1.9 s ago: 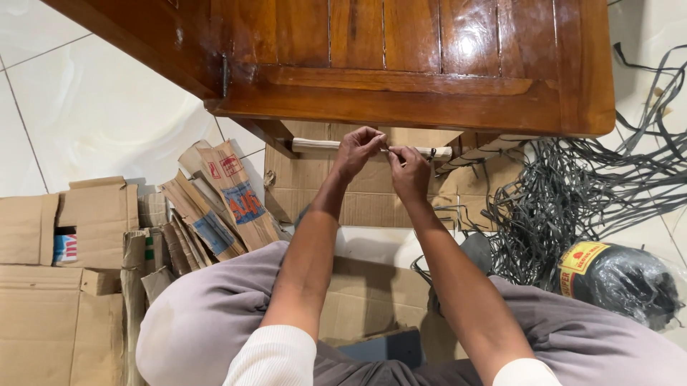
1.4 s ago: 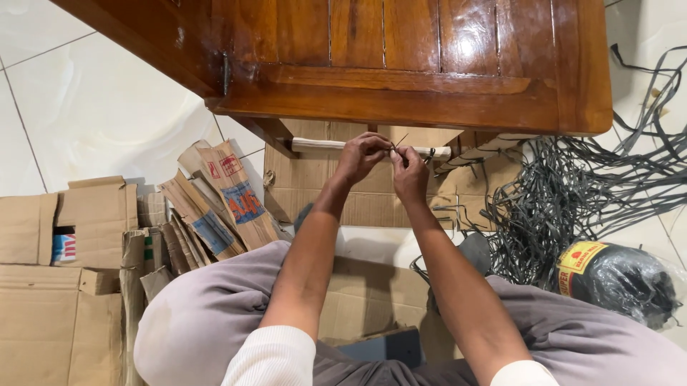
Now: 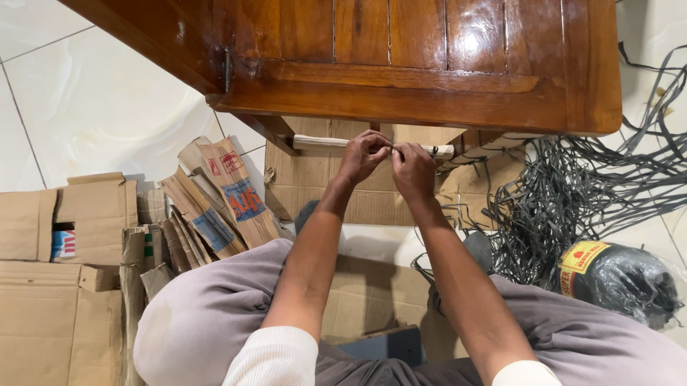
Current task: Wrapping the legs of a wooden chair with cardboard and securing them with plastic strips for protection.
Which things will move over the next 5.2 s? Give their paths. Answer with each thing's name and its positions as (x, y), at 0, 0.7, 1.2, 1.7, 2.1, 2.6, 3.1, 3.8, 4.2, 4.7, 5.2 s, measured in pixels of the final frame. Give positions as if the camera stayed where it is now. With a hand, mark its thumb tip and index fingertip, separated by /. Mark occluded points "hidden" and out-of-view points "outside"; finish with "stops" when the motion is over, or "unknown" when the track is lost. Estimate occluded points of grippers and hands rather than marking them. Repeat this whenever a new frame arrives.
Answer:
black plastic strip: hidden hidden hidden hidden hidden hidden hidden hidden hidden (469, 212) (446, 206)
left hand: (389, 148)/(389, 146) (387, 148)/(386, 145) (388, 148)/(388, 145) (388, 147)/(387, 146) (387, 146)/(386, 143) (391, 145)/(388, 142) (394, 150)/(388, 141) (418, 212)/(420, 207) (414, 218)/(415, 216) (414, 218)/(414, 215) (420, 211)/(419, 206)
right hand: (395, 151)/(396, 147) (396, 150)/(397, 149) (394, 150)/(394, 148) (394, 152)/(395, 153) (395, 161)/(397, 165) (394, 173)/(395, 175) (405, 198)/(408, 197) (474, 215)/(479, 211) (477, 209)/(479, 207) (484, 215)/(488, 208) (461, 198)/(459, 192)

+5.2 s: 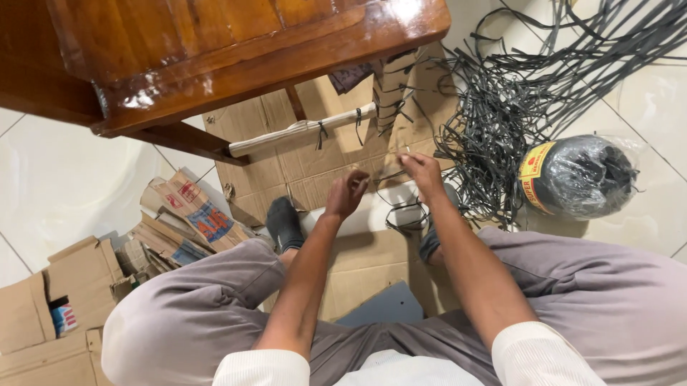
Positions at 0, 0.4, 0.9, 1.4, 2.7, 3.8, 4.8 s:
glossy wooden chair: (231, 48) (231, 48) (231, 48) (231, 48) (231, 48) (233, 27) (242, 23)
black plastic strip: (395, 169) (367, 155) (349, 161) (347, 166) hidden hidden hidden
left hand: (368, 181)/(367, 177) (369, 158)/(372, 159) (311, 141)/(315, 145) (345, 160)/(345, 160) (292, 131)/(291, 130) (307, 135)/(297, 126) (317, 120)/(305, 120)
right hand: (406, 157)/(403, 153) (383, 165)/(376, 166) (381, 174)/(386, 180) (350, 172)/(345, 166) (393, 172)/(397, 172) (431, 24)/(426, 31) outside

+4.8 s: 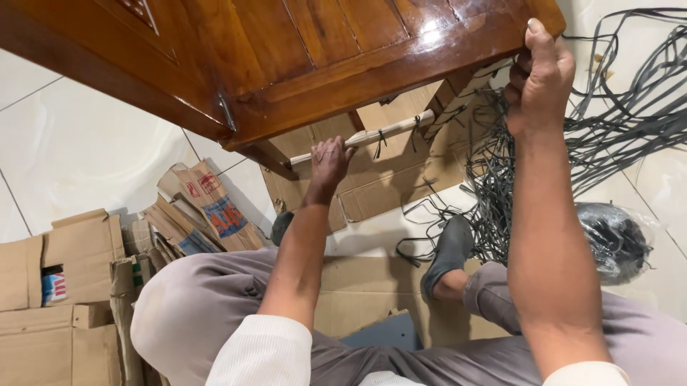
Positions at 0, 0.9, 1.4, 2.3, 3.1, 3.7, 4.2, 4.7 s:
glossy wooden chair: (333, 59) (347, 57) (331, 51) stops
black plastic strip: hidden (370, 170) (367, 162) (368, 157) (360, 142) (358, 154) (357, 155) (353, 150)
right hand: (536, 25)/(536, 51) (377, 177)/(374, 182) (367, 164)/(367, 165) (365, 163)/(367, 172) (368, 122)/(358, 134) (361, 164)/(354, 160) (361, 164)/(360, 164) (361, 155)/(358, 155)

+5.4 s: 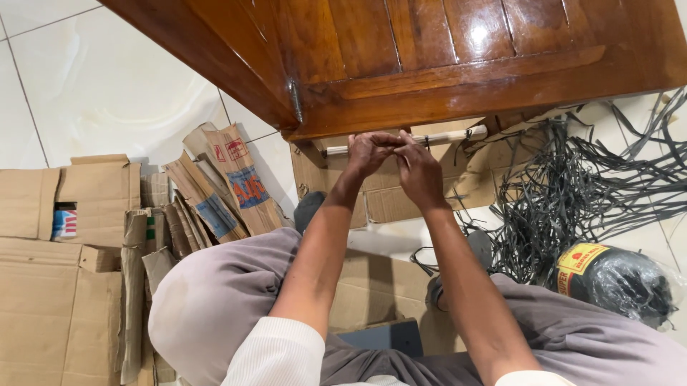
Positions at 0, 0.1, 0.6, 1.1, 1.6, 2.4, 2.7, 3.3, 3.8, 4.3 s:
left hand: (399, 147)/(399, 143) (399, 148)/(399, 143) (398, 147)/(399, 142) (397, 144)/(399, 138) (399, 154)/(398, 143) (389, 130)/(382, 131) (387, 128)/(386, 131) (387, 133)/(393, 134) (393, 133)/(393, 133) (396, 134)/(398, 133)
right hand: (399, 154)/(399, 149) (399, 152)/(400, 146) (406, 147)/(409, 149) (403, 149)/(405, 149) (409, 147)/(403, 150) (408, 156)/(407, 159) (407, 157)/(407, 160) (404, 161)/(403, 167) (412, 149)/(407, 146) (398, 145)/(394, 143)

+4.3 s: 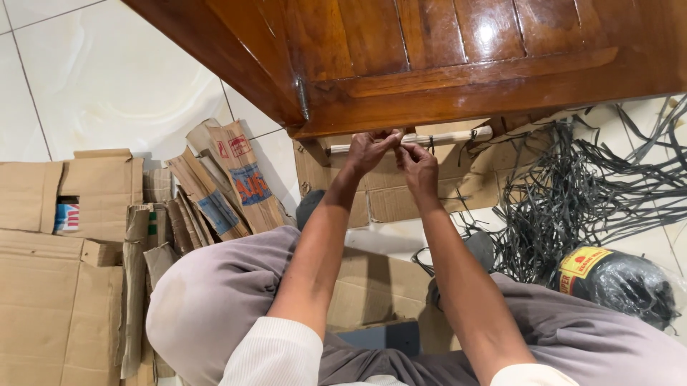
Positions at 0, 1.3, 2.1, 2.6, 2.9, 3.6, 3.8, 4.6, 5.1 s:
black plastic strip: (399, 144) (399, 142) (398, 143) (401, 145) (398, 146) (397, 154) (397, 154) (390, 158) (390, 158)
left hand: (397, 135)/(399, 134) (400, 145)/(396, 140) (394, 139)/(394, 134) (401, 140)/(397, 139) (400, 138)/(395, 139) (391, 133)/(385, 132) (390, 134)/(384, 136) (414, 187)/(415, 159) (421, 259)/(428, 254)
right hand: (399, 146)/(395, 145) (406, 146)/(408, 141) (401, 147)/(398, 147) (403, 149)/(398, 148) (401, 151)/(399, 150) (399, 168)/(398, 169) (398, 171)/(398, 173) (448, 209)/(449, 212) (497, 237)/(504, 229)

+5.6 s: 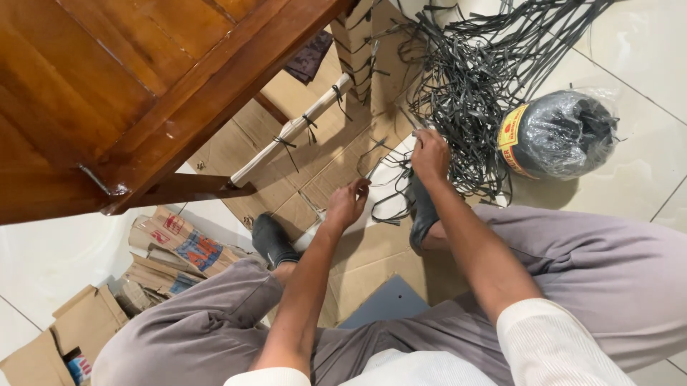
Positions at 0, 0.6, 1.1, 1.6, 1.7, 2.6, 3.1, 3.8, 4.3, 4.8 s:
black plastic strip: (367, 174) (346, 171) (335, 169) (335, 155) (350, 183) hidden hidden hidden hidden hidden
black plastic strip: hidden hidden hidden hidden hidden (375, 148) (373, 135) (372, 131) (370, 147) (312, 188)
left hand: (366, 192)/(368, 183) (333, 155)/(342, 156) (331, 155)/(335, 148) (344, 158)/(356, 158) (345, 157)/(355, 163) (337, 169)/(339, 166) (339, 165)/(341, 162) (371, 151)/(373, 155) (310, 145)/(310, 140) (262, 154)/(259, 152)
right hand: (418, 141)/(417, 132) (358, 181)/(357, 181) (356, 188)/(354, 179) (349, 179)/(347, 178) (355, 167)/(353, 172) (379, 166)/(378, 161) (385, 143)/(385, 137) (372, 95)/(373, 92) (369, 111)/(376, 119) (314, 189)/(319, 196)

